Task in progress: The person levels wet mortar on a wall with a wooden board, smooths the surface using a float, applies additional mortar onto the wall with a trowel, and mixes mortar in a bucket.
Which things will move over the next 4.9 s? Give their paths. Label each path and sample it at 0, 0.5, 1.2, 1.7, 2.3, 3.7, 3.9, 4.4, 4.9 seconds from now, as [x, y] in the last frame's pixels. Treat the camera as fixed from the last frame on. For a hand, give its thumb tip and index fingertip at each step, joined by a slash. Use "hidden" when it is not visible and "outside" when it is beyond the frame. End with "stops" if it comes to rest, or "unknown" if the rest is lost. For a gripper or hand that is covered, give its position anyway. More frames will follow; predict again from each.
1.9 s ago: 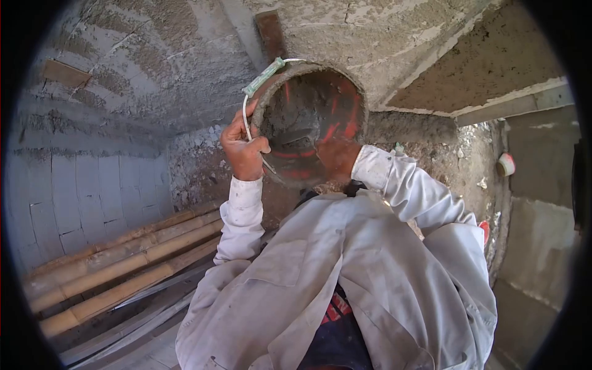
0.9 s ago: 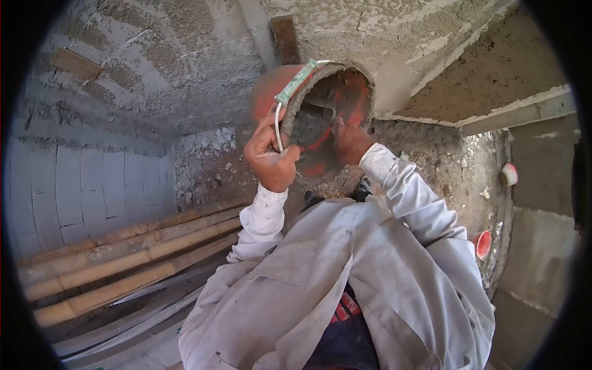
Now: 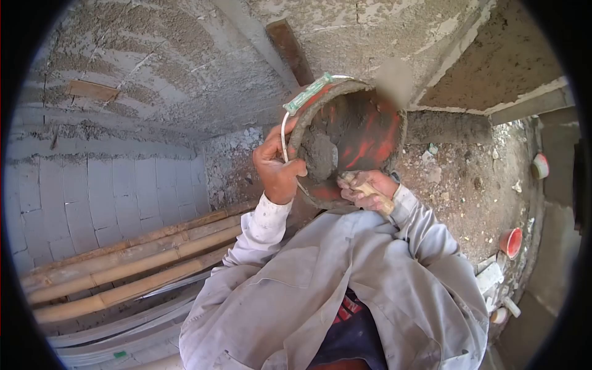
mortar-stained orange bucket: [347, 143] [352, 108] [372, 121] [344, 132] [316, 175] [405, 169] [393, 167] [385, 159] [392, 156]
wooden-handled trowel: [333, 168] [496, 70] hidden [417, 50] [456, 228] [458, 170] [433, 153] [406, 134] [408, 136]
left hand: [298, 163]/[299, 140] [307, 135]/[285, 99] [329, 148]/[329, 142] [306, 155]/[301, 154] [308, 190]/[304, 191] [402, 191]/[399, 192] [393, 187]/[391, 188] [385, 172]/[383, 175] [389, 168]/[388, 170]
right hand: [356, 181]/[350, 186] [506, 136]/[493, 117] unknown

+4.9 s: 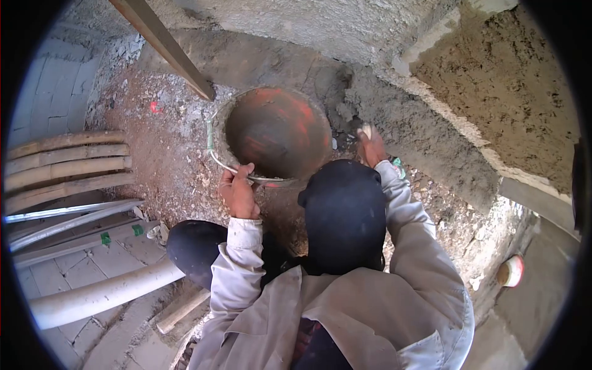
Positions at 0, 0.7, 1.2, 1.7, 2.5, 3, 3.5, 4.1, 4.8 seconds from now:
mortar-stained orange bucket: [273, 136] [270, 137] [268, 138] [260, 146] [258, 145] [265, 142] [272, 138] [270, 134] [274, 133]
wooden-handled trowel: [355, 117] [351, 140] [348, 119] [311, 90] [369, 106] [359, 93] [377, 117] [347, 112] [386, 118]
left hand: [249, 165]/[241, 169] [234, 164]/[233, 166] [233, 165]/[234, 168] [221, 175]/[223, 175] [219, 175]/[222, 176] [226, 170]/[229, 173] [234, 169]/[235, 171] [245, 164]/[243, 171] [240, 166]/[239, 171]
right hand: [359, 131]/[364, 132] [349, 157]/[351, 159] [344, 142]/[351, 137] [318, 110]/[321, 109] [373, 114]/[365, 115] [359, 98]/[355, 101] [379, 127]/[376, 130] [344, 130]/[354, 120] [387, 126]/[387, 132]

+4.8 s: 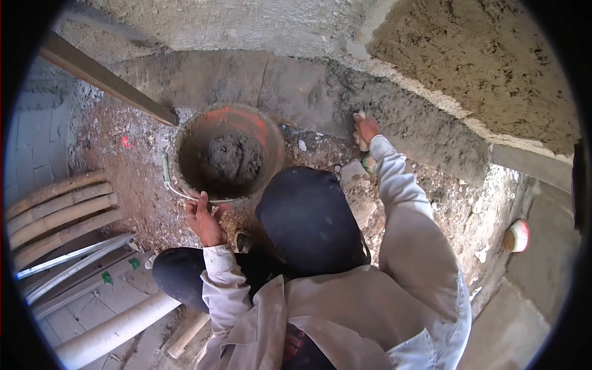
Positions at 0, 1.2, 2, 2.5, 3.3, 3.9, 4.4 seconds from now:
wooden-handled trowel: [353, 108] [350, 120] [377, 152] [376, 118] [275, 124] [380, 102] [374, 106]
left hand: [203, 194]/[202, 198] [208, 202]/[204, 205] [210, 199]/[204, 202] [209, 201]/[204, 204] [209, 204]/[202, 204] [213, 205]/[205, 205] [214, 205]/[206, 206]
right hand: [355, 117]/[357, 122] [358, 124]/[350, 127] [384, 161]/[382, 166] [379, 127]/[388, 126] [302, 150]/[305, 139] [384, 108]/[387, 108] [378, 114]/[384, 111]

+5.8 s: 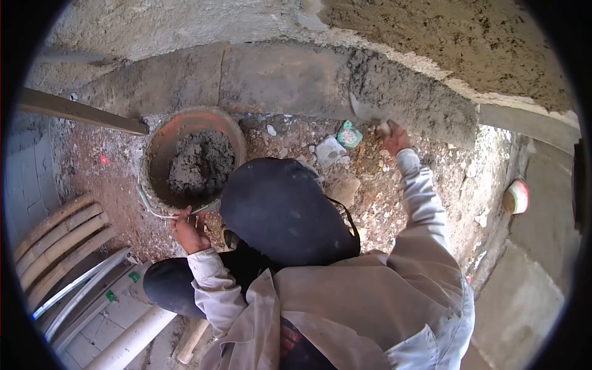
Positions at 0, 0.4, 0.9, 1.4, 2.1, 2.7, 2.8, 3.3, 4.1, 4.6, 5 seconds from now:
mortar-stained orange bucket: [193, 160] [191, 162] [181, 170] [193, 160] stops
wooden-handled trowel: [368, 113] [376, 96] [276, 115] [379, 127] [376, 89] [223, 130] [280, 100] [397, 106] [368, 92] [322, 86] [448, 132]
left hand: [188, 209]/[179, 206] [187, 209]/[179, 210] [187, 210]/[178, 213] [190, 210]/[182, 210] [193, 210]/[186, 212] [190, 208]/[185, 209] [192, 209]/[186, 209] [192, 210]/[188, 210] [191, 209]/[189, 208] [192, 210]/[192, 207] [188, 212]/[199, 209]
right hand: [393, 116]/[386, 114] [378, 107]/[388, 103] [275, 137]/[285, 123] [367, 142]/[368, 141] [368, 97]/[373, 101] [256, 159]/[256, 142] [286, 146]/[294, 132] [399, 106]/[396, 106] [351, 115]/[357, 110] [320, 126]/[322, 115] [449, 143]/[444, 139]

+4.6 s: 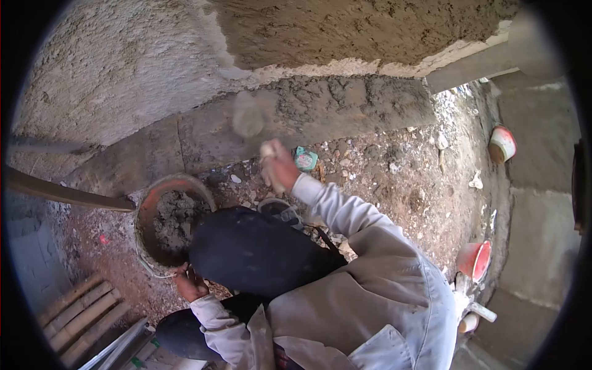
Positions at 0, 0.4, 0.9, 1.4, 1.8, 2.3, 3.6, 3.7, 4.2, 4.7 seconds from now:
wooden-handled trowel: [254, 125] [399, 117] [369, 100] [321, 101] [184, 185] [393, 97] [381, 92] [366, 99] [346, 104] [345, 92]
left hand: [184, 264]/[184, 262] [181, 266]/[190, 262] [185, 264]/[190, 263] [186, 264]/[182, 264] [185, 266]/[178, 267] [185, 267]/[191, 266] [198, 279]/[202, 279] [195, 274]/[198, 274] [187, 267]/[192, 267] [190, 266]/[186, 267]
right hand: [264, 159]/[265, 150] [404, 126]/[397, 125] [370, 116]/[372, 115] [323, 132]/[334, 116] [224, 196]/[213, 183] [379, 117]/[393, 111] [376, 108]/[380, 102] [363, 116]/[367, 108] [347, 115]/[345, 118] [347, 116]/[347, 113]

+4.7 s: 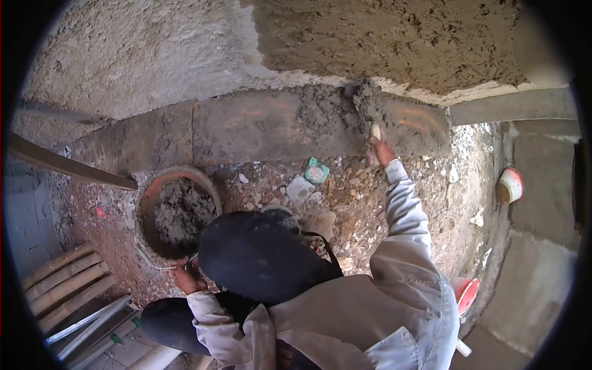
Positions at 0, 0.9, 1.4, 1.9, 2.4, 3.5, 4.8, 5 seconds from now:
mortar-stained orange bucket: [179, 215] [179, 217] [180, 216] [178, 216] [174, 223] [179, 226] [171, 226] [169, 222]
wooden-handled trowel: [370, 113] [398, 133] [334, 137] [336, 116] [208, 187] [290, 107] [176, 196] [223, 168]
left hand: [184, 258]/[180, 259] [185, 259]/[180, 260] [186, 262]/[181, 262] [185, 262]/[179, 261] [184, 262]/[177, 264] [188, 266]/[189, 265] [152, 270]/[151, 275] [145, 261]/[150, 265]
right hand: [367, 138]/[368, 134] [377, 144]/[387, 145] [332, 143]/[330, 145] [326, 129]/[325, 131] [234, 212]/[231, 193] [289, 99]/[286, 99] [211, 209]/[204, 191] [247, 213]/[251, 187]

